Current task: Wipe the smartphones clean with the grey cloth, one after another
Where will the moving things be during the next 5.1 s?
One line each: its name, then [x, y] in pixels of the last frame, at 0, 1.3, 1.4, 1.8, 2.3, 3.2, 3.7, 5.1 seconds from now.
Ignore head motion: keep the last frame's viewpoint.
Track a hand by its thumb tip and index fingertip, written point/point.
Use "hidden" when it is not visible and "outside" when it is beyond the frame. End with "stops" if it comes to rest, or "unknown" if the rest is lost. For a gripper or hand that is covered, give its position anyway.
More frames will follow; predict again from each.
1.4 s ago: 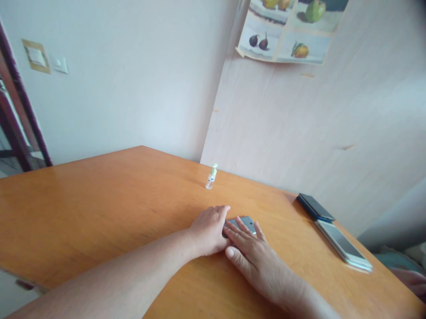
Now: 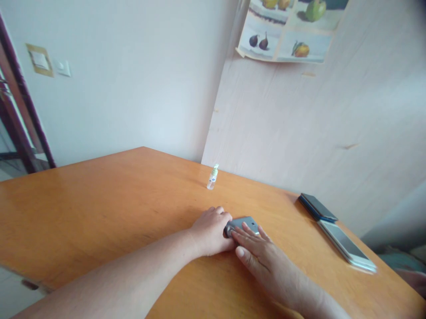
dark grey smartphone: [240, 226] [240, 228] [239, 228] [239, 228] [239, 228] [240, 228] [242, 222] [240, 214]
small grey cloth: [230, 229] [251, 219] [238, 222] [243, 219] [249, 217] [254, 221] [256, 216] [232, 215]
left hand: [235, 242]/[231, 229] [235, 245]/[233, 213] [236, 243]/[233, 211] [236, 244]/[231, 206] [236, 244]/[231, 206] [235, 241]/[231, 230] [237, 227]/[231, 232] [233, 221]/[233, 226]
right hand: [240, 250]/[231, 232] [252, 227]/[248, 219] [243, 234]/[237, 222] [243, 231]/[241, 217] [246, 230]/[248, 215] [255, 230]/[251, 219] [259, 225]/[253, 213] [241, 236]/[233, 210]

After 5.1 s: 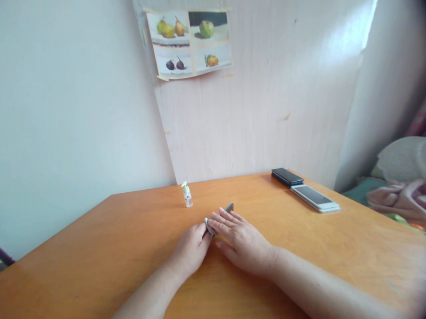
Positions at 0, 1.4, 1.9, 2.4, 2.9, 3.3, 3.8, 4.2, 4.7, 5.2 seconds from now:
small grey cloth: [209, 226] [226, 219] [224, 221] [222, 223] [229, 217] [236, 215] [238, 215] [224, 223] [222, 225] [217, 230]
right hand: [223, 242]/[209, 221] [237, 238]/[222, 215] [236, 243]/[220, 216] [236, 245]/[218, 218] [240, 238]/[225, 212] [245, 231]/[230, 208] [247, 229]/[234, 205] [238, 242]/[219, 216] [237, 243]/[217, 217] [233, 248]/[212, 222]

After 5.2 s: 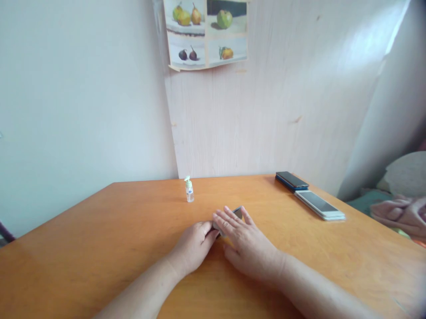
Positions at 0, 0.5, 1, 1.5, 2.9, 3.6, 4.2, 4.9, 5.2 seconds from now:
small grey cloth: [218, 227] [215, 226] [236, 217] [246, 205] [243, 212] [227, 225] [244, 214] [241, 218] [239, 218]
left hand: [218, 230]/[224, 232] [218, 231]/[224, 233] [218, 232]/[223, 233] [219, 232]/[220, 238] [219, 233]/[218, 240] [219, 234]/[219, 240] [218, 233]/[216, 241] [216, 230]/[219, 223] [219, 244]/[218, 224]
right hand: [233, 247]/[213, 218] [233, 250]/[212, 220] [240, 219]/[229, 210] [249, 202]/[250, 202] [244, 210]/[242, 206] [232, 223]/[226, 215] [244, 215]/[243, 224] [243, 219]/[240, 224] [242, 219]/[240, 225]

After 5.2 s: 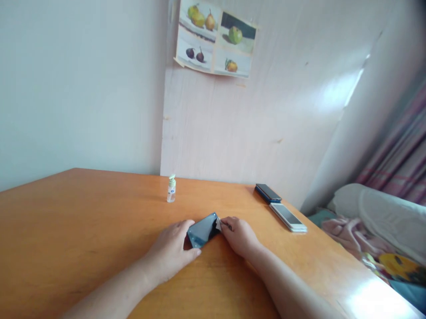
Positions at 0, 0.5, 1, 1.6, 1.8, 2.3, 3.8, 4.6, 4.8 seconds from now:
dark grey smartphone: [203, 231] [203, 237] [207, 239] [207, 239] [207, 239] [206, 241] stops
small grey cloth: [219, 224] [219, 225] [216, 225] [221, 219] [222, 219] [220, 222] [213, 232] [209, 233] [204, 240]
left hand: [197, 250]/[198, 229] [205, 259]/[191, 249] [203, 246]/[191, 248] [190, 228]/[186, 236] [189, 233]/[186, 239] [211, 266]/[195, 229] [216, 266]/[203, 230] [214, 269]/[198, 224] [212, 267]/[197, 222]
right hand: [223, 225]/[220, 231] [225, 223]/[219, 224] [224, 226]/[219, 223] [225, 219]/[222, 216] [226, 219]/[222, 217] [224, 221]/[221, 219] [218, 243]/[210, 229] [215, 240]/[207, 229] [211, 249]/[201, 236]

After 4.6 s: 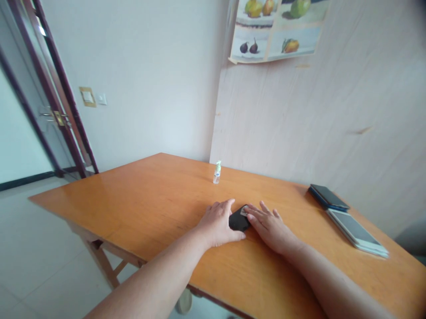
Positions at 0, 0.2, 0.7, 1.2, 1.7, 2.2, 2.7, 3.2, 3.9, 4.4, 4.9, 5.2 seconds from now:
small grey cloth: [244, 212] [238, 215] [238, 214] [234, 215] [235, 214] [240, 214] [243, 216] [245, 220] [241, 229] [233, 229] [234, 219] [234, 217]
left hand: [244, 238]/[235, 202] [243, 236]/[234, 199] [243, 237]/[232, 197] [242, 236]/[232, 195] [245, 239]/[232, 196] [226, 214]/[228, 198] [227, 217]/[234, 213] [228, 217]/[237, 215] [228, 217]/[237, 216] [228, 217]/[237, 215] [225, 209]/[228, 200] [225, 204]/[224, 197]
right hand: [248, 218]/[243, 210] [244, 223]/[237, 212] [242, 223]/[236, 211] [239, 224]/[231, 212] [241, 223]/[234, 211] [245, 225]/[239, 212] [248, 230]/[242, 214] [252, 240]/[244, 218] [247, 250]/[240, 225] [239, 248]/[231, 222] [238, 237]/[233, 216] [236, 235]/[232, 213]

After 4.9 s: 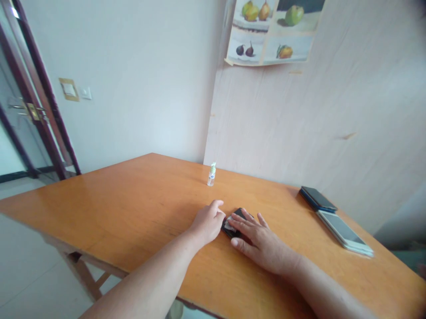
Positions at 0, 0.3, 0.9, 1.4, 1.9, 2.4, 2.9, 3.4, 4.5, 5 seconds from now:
small grey cloth: [230, 224] [230, 222] [227, 223] [226, 225] [227, 226] [232, 231] [236, 235] [226, 241] [224, 225] [228, 217]
left hand: [221, 213]/[223, 204] [220, 208]/[220, 200] [221, 206]/[220, 200] [222, 204]/[220, 200] [222, 205]/[221, 202] [225, 207]/[227, 213] [222, 221]/[230, 220] [223, 222]/[231, 218] [224, 201]/[220, 199] [222, 197]/[221, 203]
right hand: [234, 243]/[228, 220] [233, 241]/[228, 217] [231, 238]/[225, 217] [232, 239]/[225, 220] [234, 242]/[227, 222] [240, 253]/[230, 227] [238, 273]/[232, 233] [234, 272]/[222, 234] [229, 245]/[224, 221] [231, 235]/[228, 215]

